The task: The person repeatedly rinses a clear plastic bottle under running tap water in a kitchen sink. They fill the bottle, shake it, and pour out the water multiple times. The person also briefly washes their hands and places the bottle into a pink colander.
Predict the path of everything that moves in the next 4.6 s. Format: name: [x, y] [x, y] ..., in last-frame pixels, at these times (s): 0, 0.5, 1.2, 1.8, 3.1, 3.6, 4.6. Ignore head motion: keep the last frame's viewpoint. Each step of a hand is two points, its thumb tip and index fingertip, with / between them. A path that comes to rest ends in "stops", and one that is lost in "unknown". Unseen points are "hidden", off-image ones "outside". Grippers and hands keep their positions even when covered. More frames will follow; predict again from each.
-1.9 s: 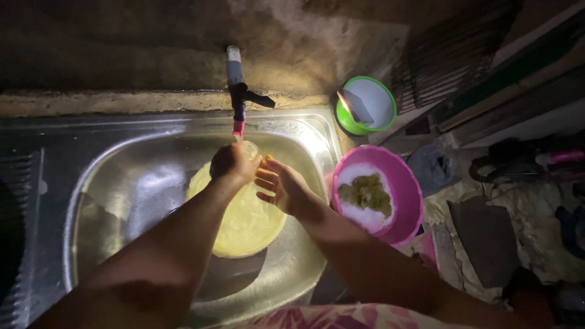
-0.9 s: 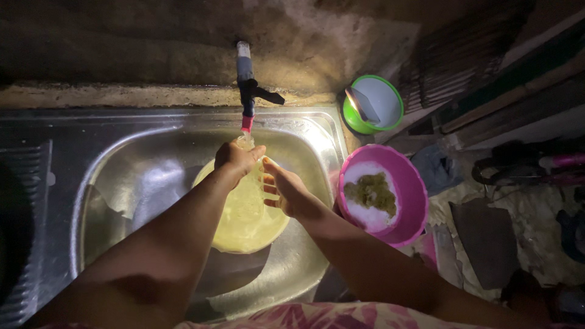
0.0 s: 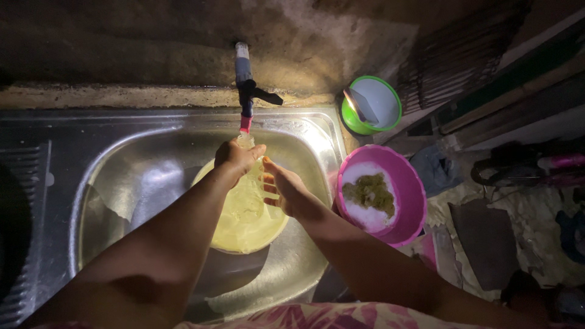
left hand: [264, 148]/[249, 146] [264, 147]/[248, 144] [265, 146]/[249, 144] [265, 147]/[249, 146] [264, 145]/[250, 146] [265, 144]/[249, 142] [233, 138]/[227, 146]
right hand: [265, 160]/[261, 169] [266, 160]/[261, 168] [266, 159]/[261, 167] [266, 159]/[262, 167] [265, 157]/[261, 166] [265, 157]/[261, 165] [275, 163]/[275, 174]

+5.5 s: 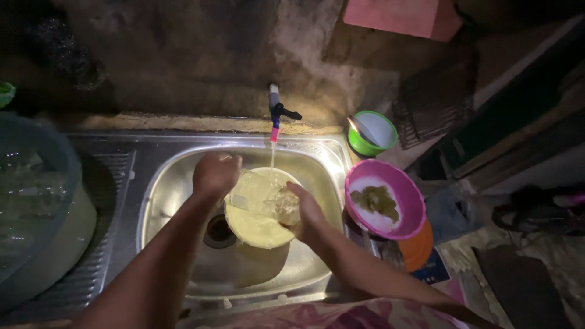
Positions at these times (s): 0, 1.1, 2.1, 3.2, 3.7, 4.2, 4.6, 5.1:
clear plastic bottle: [259, 195] [262, 187] [270, 177] [263, 174] [248, 168] [255, 170] [246, 167] [266, 175]
left hand: [236, 160]/[231, 167] [237, 150]/[231, 156] [268, 148]/[254, 134] [225, 143]/[222, 151] [221, 147]/[225, 150] [219, 143]/[230, 159] [209, 150]/[225, 158] [239, 133]/[245, 153]
right hand: [288, 183]/[279, 186] [299, 175]/[282, 178] [296, 178]/[279, 179] [306, 158]/[295, 150] [293, 146]/[280, 142] [293, 148]/[284, 153] [283, 130]/[283, 129] [298, 157]/[282, 162]

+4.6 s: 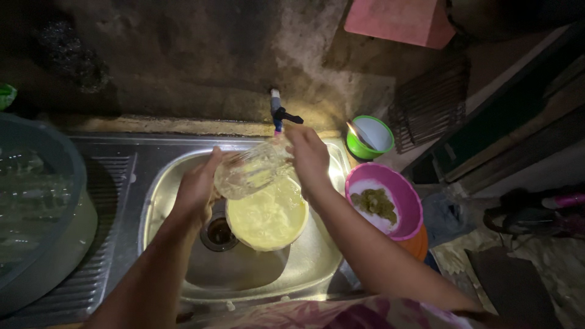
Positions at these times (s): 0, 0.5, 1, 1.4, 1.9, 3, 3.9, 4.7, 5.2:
clear plastic bottle: [253, 168] [273, 176] [248, 173] [267, 181] [246, 174] [244, 168] [302, 51] [273, 176] [256, 177]
left hand: [217, 151]/[233, 159] [248, 135]/[253, 155] [204, 149]/[229, 161] [255, 129]/[246, 153] [209, 157]/[234, 163] [215, 155]/[227, 163] [291, 118]/[310, 90] [276, 181]/[280, 156] [252, 144]/[253, 149]
right hand: [291, 133]/[290, 132] [305, 159]/[288, 165] [286, 131]/[282, 140] [302, 167]/[286, 173] [280, 131]/[284, 136] [281, 135]/[277, 142] [364, 10]/[333, 4] [289, 171]/[271, 170] [278, 176]/[261, 184]

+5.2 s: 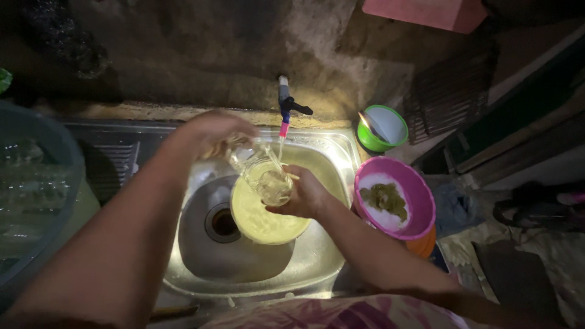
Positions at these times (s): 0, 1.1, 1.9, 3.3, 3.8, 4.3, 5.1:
clear plastic bottle: [259, 168] [267, 170] [251, 159] [281, 180] [281, 177] stops
left hand: [255, 133]/[256, 138] [239, 163]/[255, 171] [217, 147]/[232, 157] [268, 143]/[275, 153] [268, 142]/[278, 152] stops
right hand: [283, 166]/[265, 175] [283, 134]/[300, 162] [280, 138]/[281, 144] [279, 137]/[277, 145] [277, 143]/[277, 146] [278, 140]/[277, 143] [278, 137]/[278, 141]

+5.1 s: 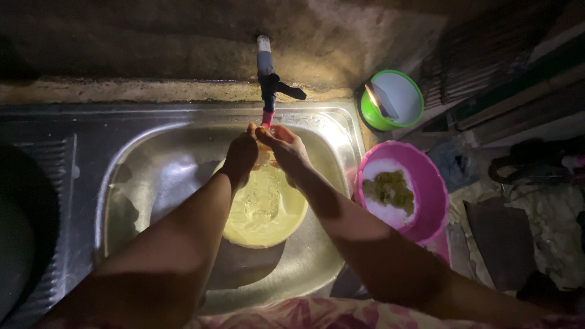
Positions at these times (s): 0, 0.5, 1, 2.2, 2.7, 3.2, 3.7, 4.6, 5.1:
clear plastic bottle: [264, 174] [261, 180] [256, 186] [244, 181] [200, 194] [230, 183] [198, 180] [204, 178] [214, 164]
left hand: [249, 125]/[263, 134] [251, 122]/[264, 135] [238, 139]/[240, 145] [225, 133]/[235, 135] [120, 184]/[144, 184] [186, 113]/[172, 134] [126, 148]/[156, 172] [163, 146]/[190, 151] [168, 147]/[184, 146]
right hand: [259, 131]/[260, 132] [257, 134]/[257, 136] [254, 154]/[256, 147] [287, 155]/[256, 164] [237, 158]/[249, 148] [266, 162]/[241, 169] [173, 175]/[232, 132] [185, 166]/[236, 122] [187, 207]/[237, 132]

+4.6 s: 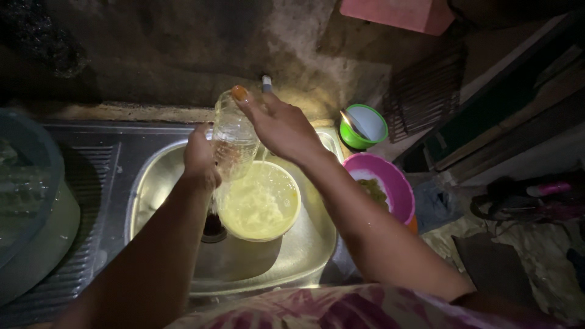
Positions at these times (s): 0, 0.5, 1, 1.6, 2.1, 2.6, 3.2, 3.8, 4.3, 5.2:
clear plastic bottle: [234, 137] [238, 136] [271, 182] [270, 196] [265, 201] [253, 158] [255, 104] [247, 123] [248, 141] [472, 228]
left hand: [206, 124]/[220, 132] [204, 132]/[213, 137] [264, 167]/[249, 177] [264, 185]/[254, 194] [262, 186]/[253, 195] [243, 157]/[240, 158] [230, 113]/[239, 107] [218, 133]/[226, 122] [220, 149]/[226, 143] [463, 212]/[447, 216]
right hand: [238, 95]/[258, 95] [232, 130]/[257, 107] [277, 158]/[282, 170] [273, 179]/[281, 192] [266, 180]/[285, 187] [252, 160]/[261, 152] [252, 127]/[265, 96] [243, 151]/[255, 114] [241, 169]/[258, 138] [478, 233]/[469, 226]

